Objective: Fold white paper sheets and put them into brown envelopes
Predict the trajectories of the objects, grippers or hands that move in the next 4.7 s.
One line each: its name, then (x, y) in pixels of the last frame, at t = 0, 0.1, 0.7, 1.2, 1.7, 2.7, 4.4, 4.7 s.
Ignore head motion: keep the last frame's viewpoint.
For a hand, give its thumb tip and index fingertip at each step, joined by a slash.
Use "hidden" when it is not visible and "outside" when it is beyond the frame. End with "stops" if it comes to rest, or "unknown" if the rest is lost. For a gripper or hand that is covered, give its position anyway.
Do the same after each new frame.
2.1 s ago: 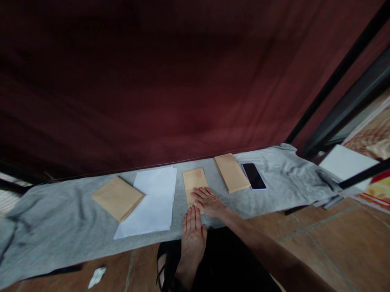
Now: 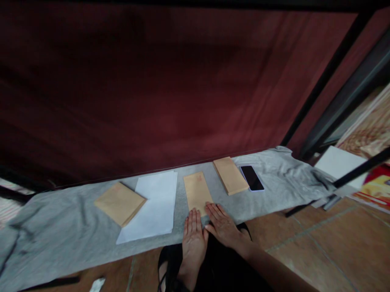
brown paper envelope: (198, 193) (198, 192) (198, 194) (198, 194) (199, 193) (198, 193) (198, 190) (200, 181)
left hand: (201, 227)/(199, 211) (201, 227)/(199, 212) (210, 227)/(210, 211) (200, 230)/(200, 214) (201, 233)/(202, 214) (203, 232)/(197, 217) (197, 211)/(194, 202) (211, 204)/(209, 195)
right hand: (207, 226)/(205, 209) (209, 226)/(207, 208) (216, 222)/(209, 209) (214, 223)/(210, 208) (205, 232)/(201, 216) (216, 226)/(212, 211) (210, 217)/(210, 210) (209, 205)/(208, 212)

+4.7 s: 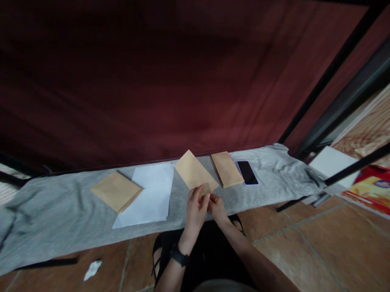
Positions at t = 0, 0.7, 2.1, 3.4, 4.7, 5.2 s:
brown paper envelope: (196, 174) (194, 185) stops
left hand: (205, 196)/(203, 187) (187, 206)/(187, 197) (200, 179)/(202, 172) (202, 221)/(200, 205) (203, 222)/(201, 206) (197, 222)/(198, 206)
right hand: (203, 196)/(202, 203) (203, 206)/(198, 205) (204, 217)/(199, 204) (206, 217)/(200, 204) (211, 215)/(206, 204) (200, 217)/(196, 205)

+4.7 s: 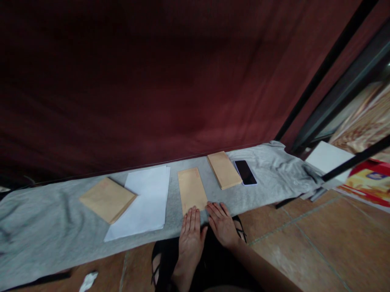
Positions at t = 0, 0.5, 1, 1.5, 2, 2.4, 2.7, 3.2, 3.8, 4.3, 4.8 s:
left hand: (202, 227)/(199, 210) (196, 228)/(196, 210) (199, 228)/(194, 211) (196, 228)/(195, 212) (195, 229)/(193, 212) (204, 215)/(202, 202) (201, 197)/(200, 186) (200, 178)/(197, 169) (202, 192)/(201, 182) (205, 216)/(203, 201) (204, 228)/(204, 210)
right hand: (210, 219)/(204, 207) (198, 222)/(195, 210) (208, 220)/(203, 208) (198, 223)/(193, 211) (206, 220)/(202, 207) stops

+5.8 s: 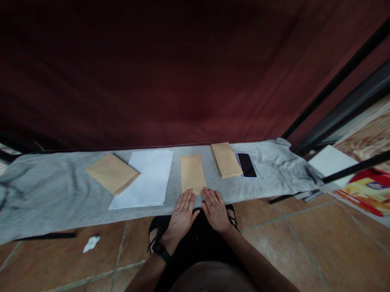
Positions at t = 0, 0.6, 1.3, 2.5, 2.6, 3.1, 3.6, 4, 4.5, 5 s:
left hand: (198, 210)/(195, 194) (193, 209)/(191, 194) (191, 209)/(191, 195) (193, 208)/(191, 195) (192, 207)/(191, 195) (190, 192)/(191, 187) (193, 191)/(190, 194) (195, 198)/(197, 199) (201, 205)/(199, 190) (196, 207)/(197, 191)
right hand: (204, 204)/(201, 192) (196, 203)/(195, 191) (202, 202)/(201, 190) (207, 197)/(203, 187) (206, 194)/(203, 185) (206, 186)/(204, 180) (199, 190)/(198, 187) (201, 191)/(200, 182) (206, 189)/(203, 182) (200, 204)/(197, 191)

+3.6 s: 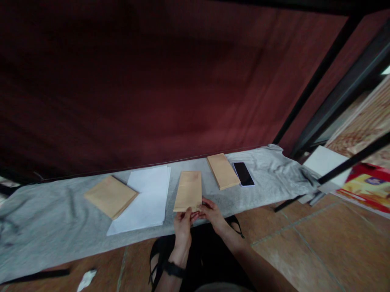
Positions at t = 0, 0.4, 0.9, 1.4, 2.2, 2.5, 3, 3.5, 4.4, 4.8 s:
left hand: (193, 206)/(190, 210) (195, 213)/(198, 214) (202, 220)/(199, 204) (198, 223)/(197, 205) (198, 222)/(194, 205) (194, 221)/(193, 207) (198, 199)/(198, 189) (198, 181)/(195, 172) (202, 191)/(203, 182) (202, 214)/(201, 198)
right hand: (198, 205)/(197, 201) (201, 205)/(199, 196) (206, 203)/(203, 195) (201, 219)/(197, 206) (199, 217)/(195, 204) (200, 219)/(196, 206) stops

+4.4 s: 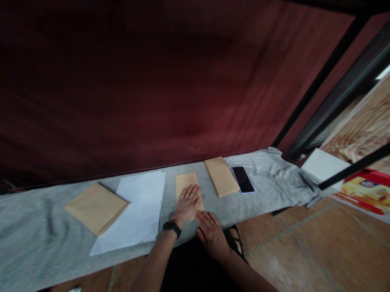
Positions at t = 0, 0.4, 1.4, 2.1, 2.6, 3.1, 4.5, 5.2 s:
brown paper envelope: (189, 195) (189, 195) (189, 196) (188, 197) (188, 198) (189, 197) (189, 194) (200, 194)
left hand: (199, 199)/(200, 189) (200, 226)/(198, 207) (199, 237)/(195, 217) (194, 238)/(189, 220) (193, 237)/(188, 221) (192, 237)/(189, 221) (185, 215)/(185, 212) (197, 218)/(193, 214)
right hand: (199, 230)/(194, 217) (200, 230)/(194, 217) (201, 232)/(195, 218) (204, 230)/(199, 216) (200, 231)/(195, 218) (202, 230)/(198, 217) (204, 230)/(198, 217) (209, 210)/(201, 213)

